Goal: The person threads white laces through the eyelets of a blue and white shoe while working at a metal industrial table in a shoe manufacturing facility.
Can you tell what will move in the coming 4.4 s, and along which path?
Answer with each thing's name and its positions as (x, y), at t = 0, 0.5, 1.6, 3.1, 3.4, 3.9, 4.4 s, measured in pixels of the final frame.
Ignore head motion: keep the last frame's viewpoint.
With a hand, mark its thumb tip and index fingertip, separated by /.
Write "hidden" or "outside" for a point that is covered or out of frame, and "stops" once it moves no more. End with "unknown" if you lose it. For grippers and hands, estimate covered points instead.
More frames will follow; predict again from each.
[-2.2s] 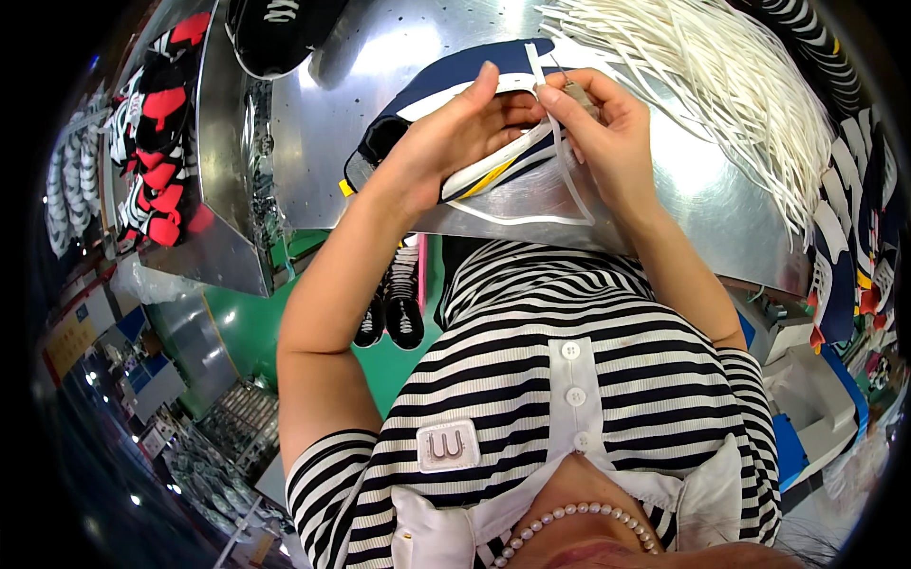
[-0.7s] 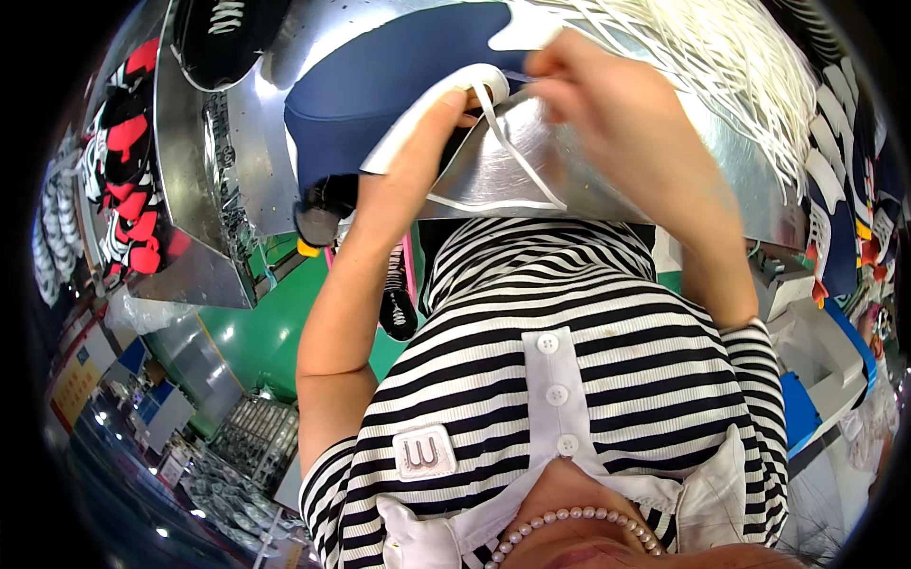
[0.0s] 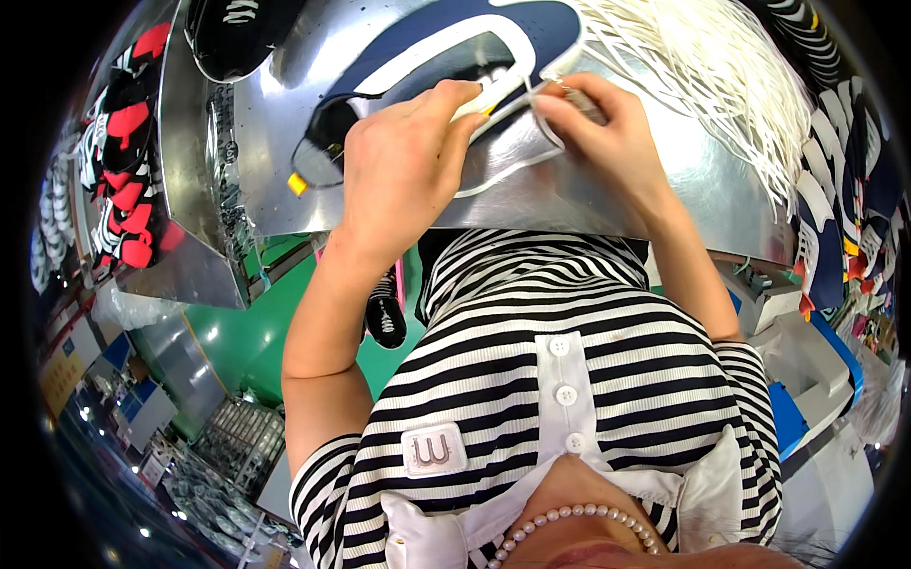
blue and white shoe upper: (448, 74) (345, 40) (478, 96) (458, 93) (468, 93) (505, 81) (512, 91)
white shoelace: (541, 145) (570, 117) (538, 125) (527, 178) (531, 172) (430, 67) (555, 117)
lacing hook tool: (575, 98) (643, 263) (561, 97) (622, 75) (623, 80) (666, 81) (657, 97)
left hand: (474, 115)/(469, 97) (388, 35)/(374, 6) (499, 77)/(479, 80) (507, 125)/(498, 129) (491, 105)/(490, 102) (267, 88)/(263, 79) (467, 68)/(464, 60)
right hand: (545, 99)/(547, 98) (609, 267)/(613, 259) (562, 97)/(562, 106) (569, 81)/(598, 53) (569, 82)/(596, 66) (620, 77)/(633, 65) (627, 84)/(647, 66)

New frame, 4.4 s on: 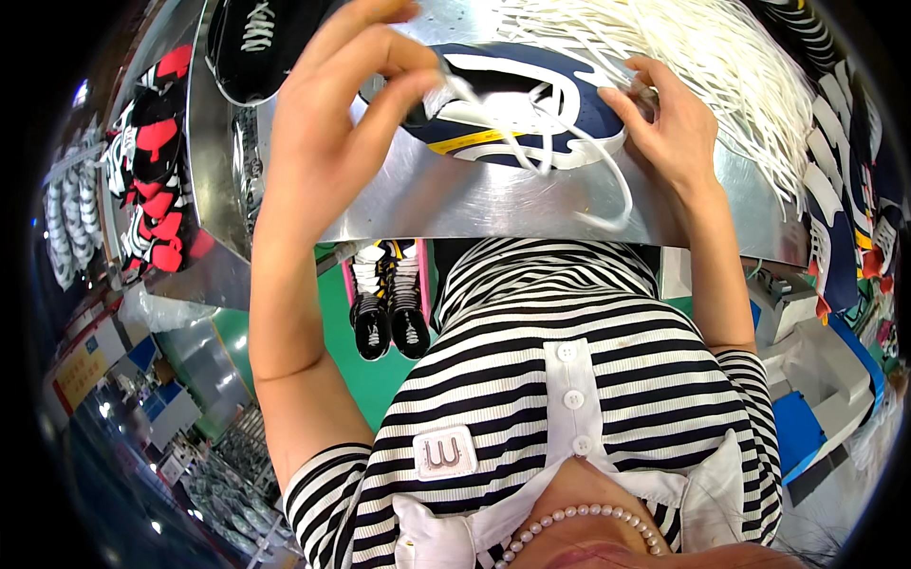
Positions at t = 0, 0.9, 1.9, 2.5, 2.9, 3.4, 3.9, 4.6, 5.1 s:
blue and white shoe upper: (505, 107) (487, 111) (492, 121) (486, 139) (483, 121) (489, 120) (485, 122) (498, 146) (491, 138)
white shoelace: (520, 128) (548, 155) (562, 145) (338, 128) (532, 132) (533, 134) (516, 160) (560, 156) (520, 173)
lacing hook tool: (645, 100) (560, 101) hidden hidden hidden (540, 160) (513, 138) (536, 149) (551, 157)
left hand: (438, 94)/(434, 87) (523, 100)/(518, 107) (503, 121)/(513, 130) (149, 252)/(142, 211) (513, 165)/(489, 153) (522, 166)/(495, 147) (522, 180)/(505, 174) (520, 200)/(507, 185) (523, 200)/(511, 190)
right hand: (612, 90)/(633, 70) (530, 107)/(543, 76) (574, 91)/(568, 86) (537, 71)/(544, 57) (571, 104)/(564, 80) (535, 164)/(548, 147) (516, 149)/(510, 138) (620, 51)/(598, 35) (533, 168)/(523, 152)

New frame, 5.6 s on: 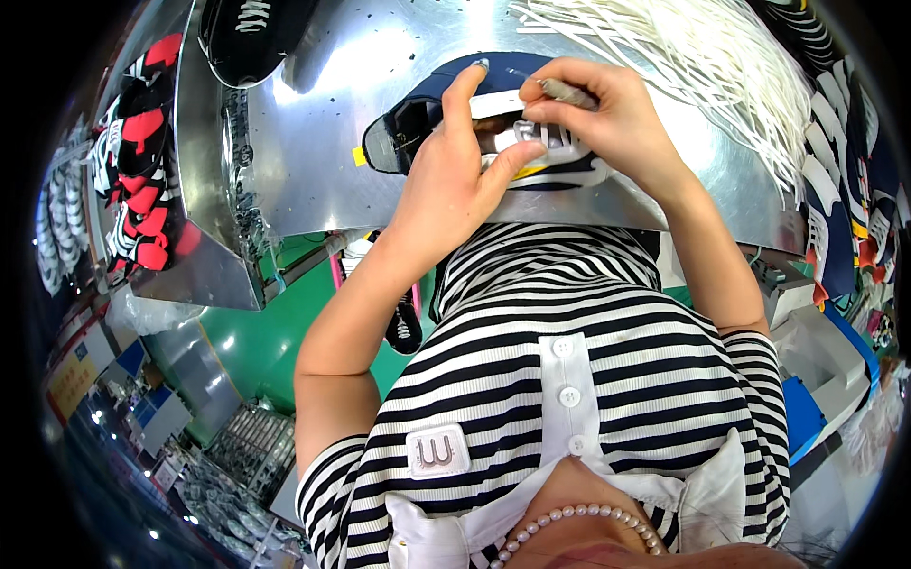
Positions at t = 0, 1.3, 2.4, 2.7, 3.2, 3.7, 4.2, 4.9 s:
blue and white shoe upper: (495, 125) (490, 110) (493, 74) (506, 76) (492, 83) (491, 81) (501, 89) (497, 106)
white shoelace: (544, 135) hidden (553, 105) (564, 107) (543, 79) (546, 83) (547, 89) (542, 111)
lacing hook tool: (565, 94) hidden (637, 188) (600, 118) (588, 65) (577, 100) (568, 132) (554, 118)
left hand: (535, 153)/(481, 85) (507, 138)/(505, 93) (519, 101)/(503, 84) (539, 113)/(529, 89) (520, 108)/(508, 87) (534, 112)/(506, 92) (537, 128)/(512, 111) (524, 145)/(517, 137)
right hand: (533, 111)/(528, 95) (522, 132)/(524, 103) (601, 188)/(597, 176) (560, 134)/(557, 128) (549, 64)/(542, 54) (573, 97)/(580, 80) (576, 140)/(578, 142) (569, 145)/(575, 137)

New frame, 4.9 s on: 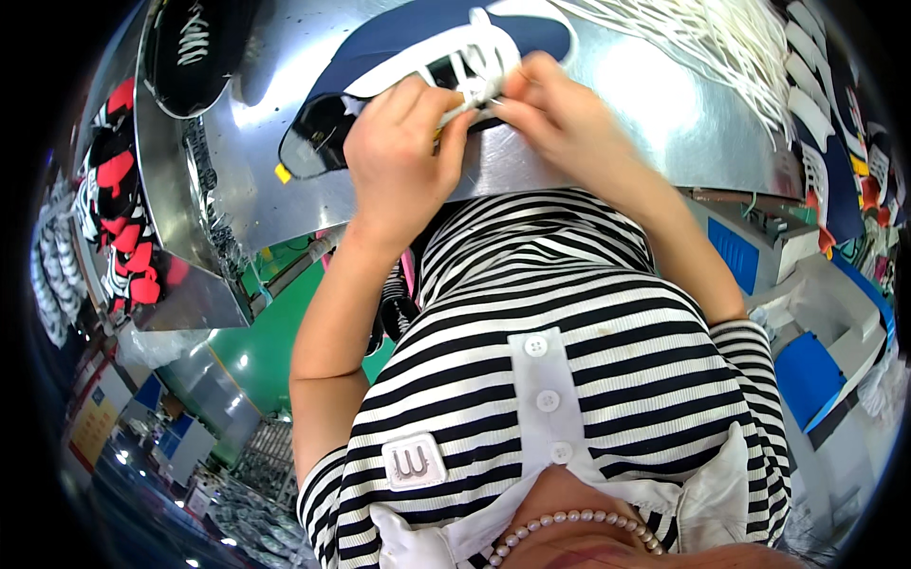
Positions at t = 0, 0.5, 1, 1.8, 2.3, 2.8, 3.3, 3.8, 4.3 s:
blue and white shoe upper: (427, 78) (399, 77) (429, 73) (404, 88) (430, 82) (436, 72) (428, 64) (422, 63) (400, 84)
white shoelace: (477, 74) (478, 115) (492, 68) (473, 92) (474, 84) (475, 77) (460, 91) (467, 74) (462, 83)
lacing hook tool: (492, 79) (479, 72) (496, 69) (526, 66) (521, 53) (517, 41) (476, 78) (561, 123) (511, 91)
left hand: (465, 113)/(453, 106) (458, 120)/(456, 111) (466, 126)/(461, 104) (455, 85)/(414, 62) (438, 94)/(425, 65) (448, 72)/(407, 41) (448, 77)/(430, 45) (416, 87)/(392, 50) (435, 126)/(418, 105)
right hand: (514, 104)/(521, 96) (476, 89)/(469, 75) outside (481, 67)/(493, 59) (457, 97)/(459, 74) (492, 49)/(495, 36) (481, 86)/(461, 73) (515, 127)/(503, 110) (459, 103)/(460, 112)

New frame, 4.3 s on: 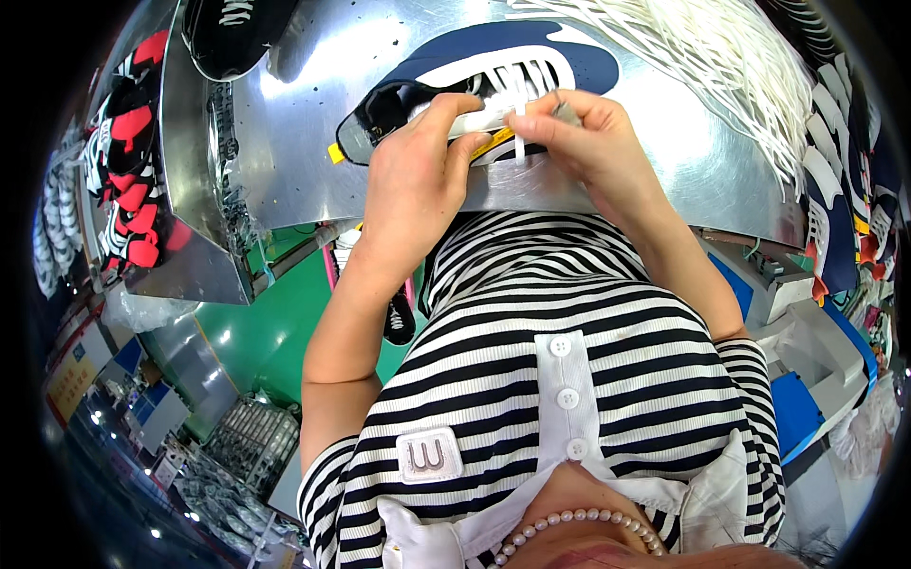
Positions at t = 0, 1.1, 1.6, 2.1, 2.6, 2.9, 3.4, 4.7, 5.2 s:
blue and white shoe upper: (477, 88) (495, 98) (503, 113) (333, 83) (222, 58) (233, 2) outside stops
white shoelace: (520, 97) (536, 95) (537, 120) (355, 65) (227, 61) (230, 0) outside stops
lacing hook tool: (567, 115) hidden hidden (551, 27) outside (579, 12) (620, 31) (552, 46) (611, 82)
blue and white shoe upper: hidden hidden hidden outside outside outside outside (459, 108) (479, 63)
white shoelace: hidden hidden hidden hidden hidden hidden hidden (534, 139) (579, 131)
left hand: (487, 134)/(474, 110) (506, 141)/(502, 110) (438, 185)/(403, 150) (237, 99)/(263, 60) outside outside outside (490, 62)/(497, 86) (516, 49)/(540, 63)
right hand: (517, 116)/(513, 125) (585, 123)/(590, 127) (575, 57)/(580, 44) (524, 29)/(525, 12) outside (573, 8)/(577, 4) (598, 31)/(605, 28) (522, 41)/(518, 49) (575, 74)/(566, 84)

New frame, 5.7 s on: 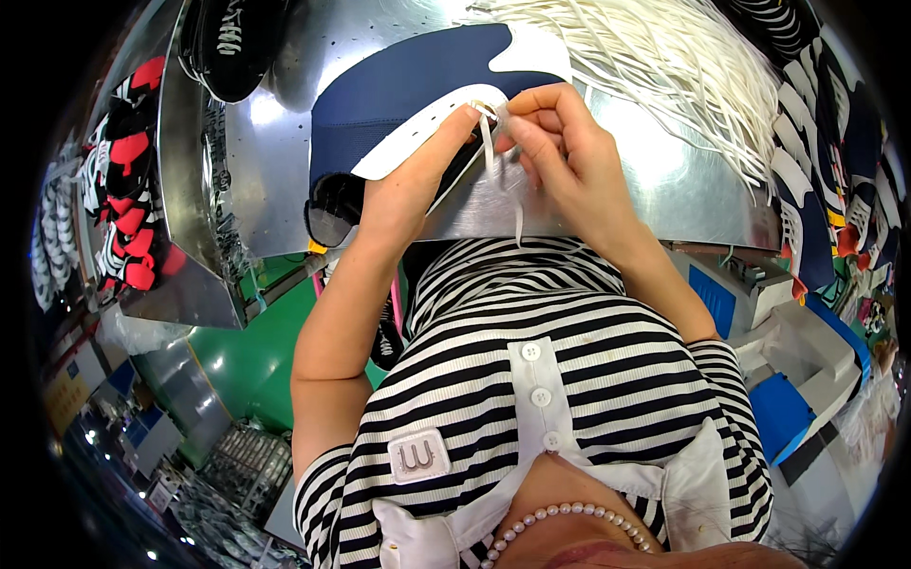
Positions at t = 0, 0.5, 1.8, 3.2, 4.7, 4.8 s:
lacing hook tool: (530, 125) (510, 109) (578, 246) (507, 125) (560, 75) (567, 81)
blue and white shoe upper: (420, 114) (411, 141) (296, 82) (434, 116) (425, 110) (436, 110)
white shoelace: (495, 159) (500, 165) (475, 130) (488, 87) (494, 184) (490, 179)
left hand: (473, 110)/(478, 105) (474, 118)/(473, 107) (322, 65)/(303, 44) (469, 98)/(442, 112) (445, 124)/(444, 130) (429, 117)/(423, 115)
right hand: (509, 125)/(510, 125) (501, 105)/(508, 97) (556, 247)/(565, 243) (505, 129)/(512, 123) (505, 90)/(535, 63) (512, 89)/(543, 72)

